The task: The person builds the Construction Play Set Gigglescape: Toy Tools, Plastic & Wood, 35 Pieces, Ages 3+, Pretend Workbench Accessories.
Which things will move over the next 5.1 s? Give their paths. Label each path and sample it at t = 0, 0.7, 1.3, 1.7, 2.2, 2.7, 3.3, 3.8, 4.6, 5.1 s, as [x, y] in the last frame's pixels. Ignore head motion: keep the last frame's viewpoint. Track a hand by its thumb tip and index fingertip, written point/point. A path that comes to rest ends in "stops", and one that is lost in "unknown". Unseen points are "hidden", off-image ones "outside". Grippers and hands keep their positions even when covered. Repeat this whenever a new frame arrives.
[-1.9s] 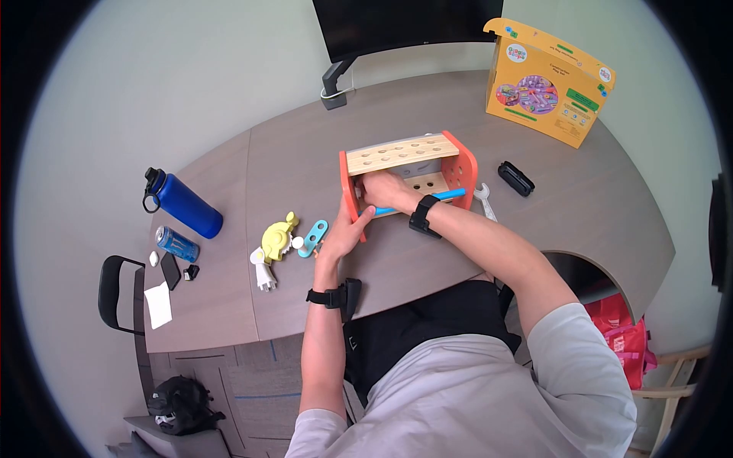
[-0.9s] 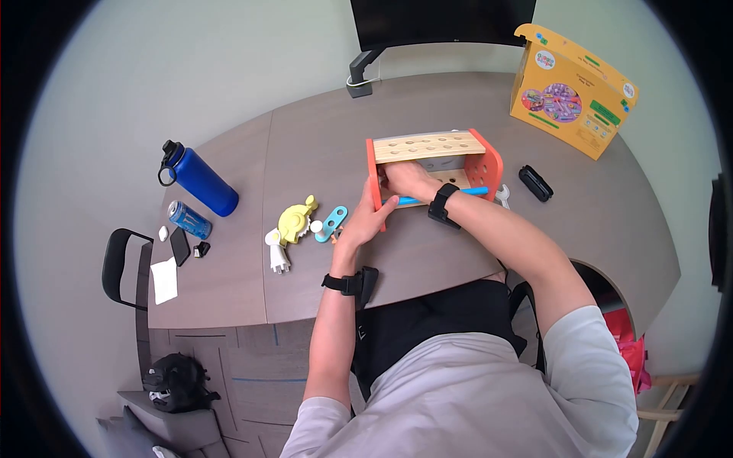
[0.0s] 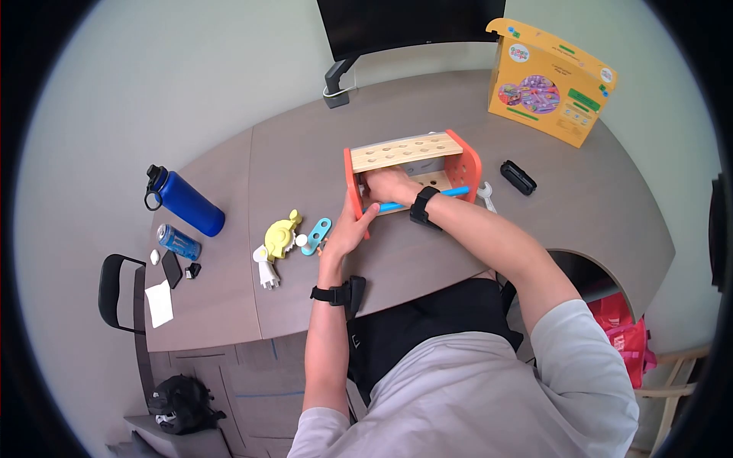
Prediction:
wooden toy workbench with orange sides: [412, 179] [408, 179] [411, 177] [404, 166] [401, 162] [404, 172] stops
gray toy bolt: hidden hidden hidden hidden hidden hidden [336, 240] [336, 240] [362, 244] [446, 232]
left hand: [378, 202]/[361, 177] [370, 194]/[341, 168] [345, 176]/[350, 175] [339, 187]/[340, 172] [352, 206]/[338, 176] [350, 215]/[344, 182] [309, 223]/[310, 202] [322, 241]/[324, 224] [351, 251]/[356, 236] [441, 243]/[430, 220]
right hand: [370, 189]/[367, 179] [461, 152]/[455, 146] [467, 138]/[458, 153] [465, 145]/[455, 137] [465, 166]/[460, 142] [466, 189]/[461, 162] [464, 192]/[461, 168] [463, 189]/[460, 166] [470, 198]/[479, 153] [449, 239]/[447, 222]

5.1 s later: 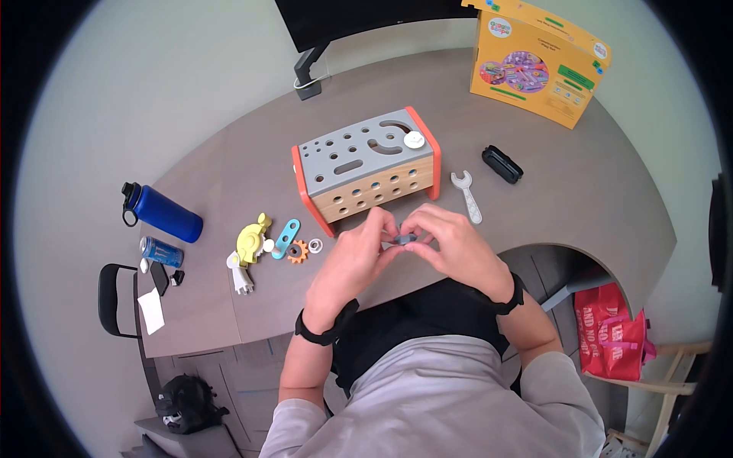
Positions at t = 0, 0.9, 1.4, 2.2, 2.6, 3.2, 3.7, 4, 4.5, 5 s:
wooden toy workbench with orange sides: [366, 167] [366, 167] [367, 167] [369, 168] [365, 172] [372, 175] [374, 178] stops
gray toy bolt: [404, 239] [395, 185] [379, 141] stops
left hand: [403, 249]/[387, 225] [332, 248]/[314, 236] [331, 237]/[314, 232] [319, 218]/[309, 223] [305, 210]/[302, 196] [310, 194]/[292, 175] [292, 196]/[285, 181] [289, 249]/[281, 230] [294, 256]/[290, 233] [291, 243]/[291, 242]
right hand: [409, 246]/[406, 228] [402, 186]/[401, 173] [434, 183]/[447, 169] [442, 179]/[448, 177] [441, 162]/[439, 158] [434, 149]/[434, 143] [428, 144]/[441, 150] [431, 147]/[443, 152] [397, 144]/[402, 128] [386, 156]/[377, 129]

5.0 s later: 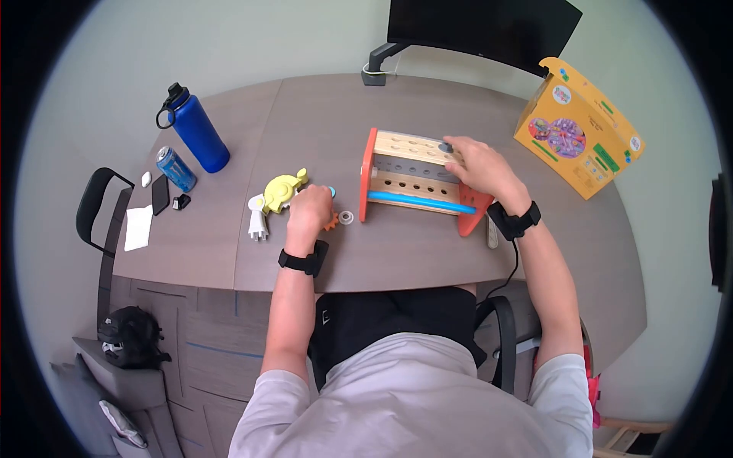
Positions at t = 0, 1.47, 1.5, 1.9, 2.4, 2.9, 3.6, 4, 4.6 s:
left hand: [323, 206]/[323, 205] [438, 178]/[446, 164] [439, 178]/[446, 162] [444, 165]/[450, 159] [446, 156]/[451, 149] [446, 156]/[451, 150] [446, 162]/[452, 157] stops

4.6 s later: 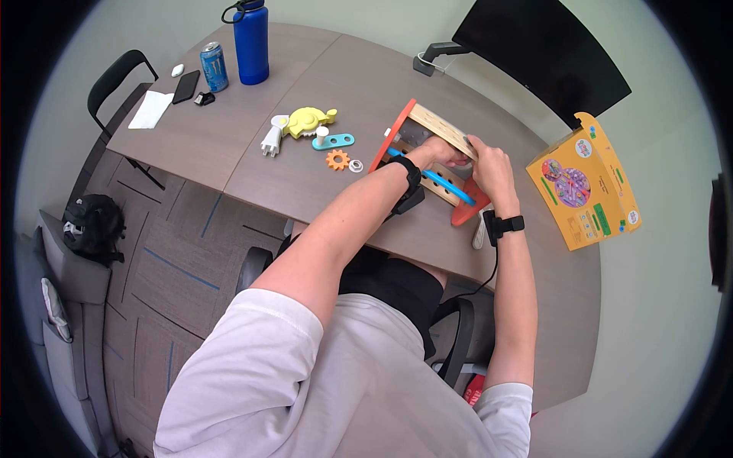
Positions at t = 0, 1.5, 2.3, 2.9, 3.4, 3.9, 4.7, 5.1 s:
right hand: [476, 157]/[469, 134] [474, 138]/[470, 131] [467, 134]/[474, 134] [467, 134]/[477, 135] [465, 130]/[474, 133] [465, 135]/[473, 135] stops

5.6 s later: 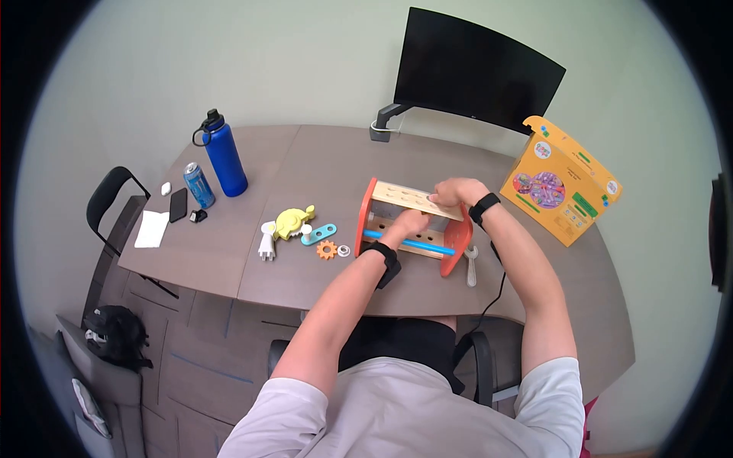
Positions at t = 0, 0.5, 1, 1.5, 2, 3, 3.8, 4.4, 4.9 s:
wooden toy workbench with orange sides: [413, 222] [425, 222] [419, 223] [423, 207] [414, 211] stops
gray toy bolt: [432, 198] [431, 227] stops
white toy bolt: [306, 230] [306, 230] [306, 230] [306, 230] [306, 230] hidden hidden [323, 234] [321, 244]
left hand: [433, 211]/[432, 213] [419, 198]/[412, 195] [374, 185]/[371, 189] [370, 207]/[369, 188] [366, 229]/[361, 212] [308, 241]/[310, 228] [309, 241]/[309, 234] [328, 238]/[329, 229] [325, 246]/[327, 240]
right hand: [429, 194]/[440, 196] [471, 198]/[481, 200] [468, 203]/[458, 222] [464, 211]/[458, 207] [456, 235]/[461, 218] [480, 239]/[489, 222] [484, 257]/[488, 242] [483, 262]/[485, 244] [480, 265]/[483, 245]

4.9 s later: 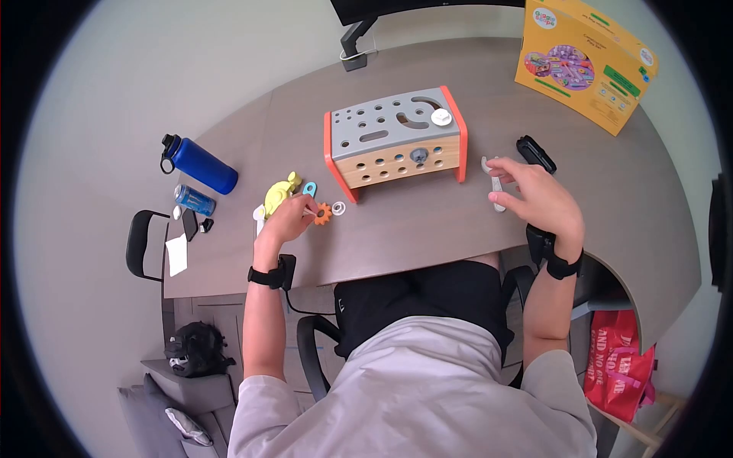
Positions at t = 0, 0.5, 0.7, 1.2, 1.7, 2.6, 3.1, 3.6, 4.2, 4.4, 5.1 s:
orange toy gear: [322, 213] [326, 214] [324, 214] [324, 216] [316, 212] [346, 204] [357, 213] [362, 210] [372, 183] [376, 179] [381, 169]
white toy bolt: [309, 212] hidden hidden hidden [322, 217] [358, 202] [355, 210] [362, 203] [373, 178] [376, 176] [381, 174]
left hand: [313, 213]/[313, 206] [321, 214]/[322, 201] [323, 220]/[324, 200] [321, 228]/[320, 206] [319, 218]/[313, 200] [339, 211]/[356, 187] [365, 222]/[361, 202] [363, 220]/[361, 202] [373, 189]/[368, 172] [377, 185]/[371, 166] [377, 171]/[372, 139]
right hand: [492, 193]/[491, 162] [487, 210]/[483, 179] [489, 210]/[485, 178] [491, 213]/[487, 178] [491, 213]/[486, 178] [484, 216]/[477, 179] [477, 202]/[467, 168] [460, 173]/[455, 132] [450, 180]/[447, 129] [448, 183]/[446, 130] [448, 185]/[451, 125]

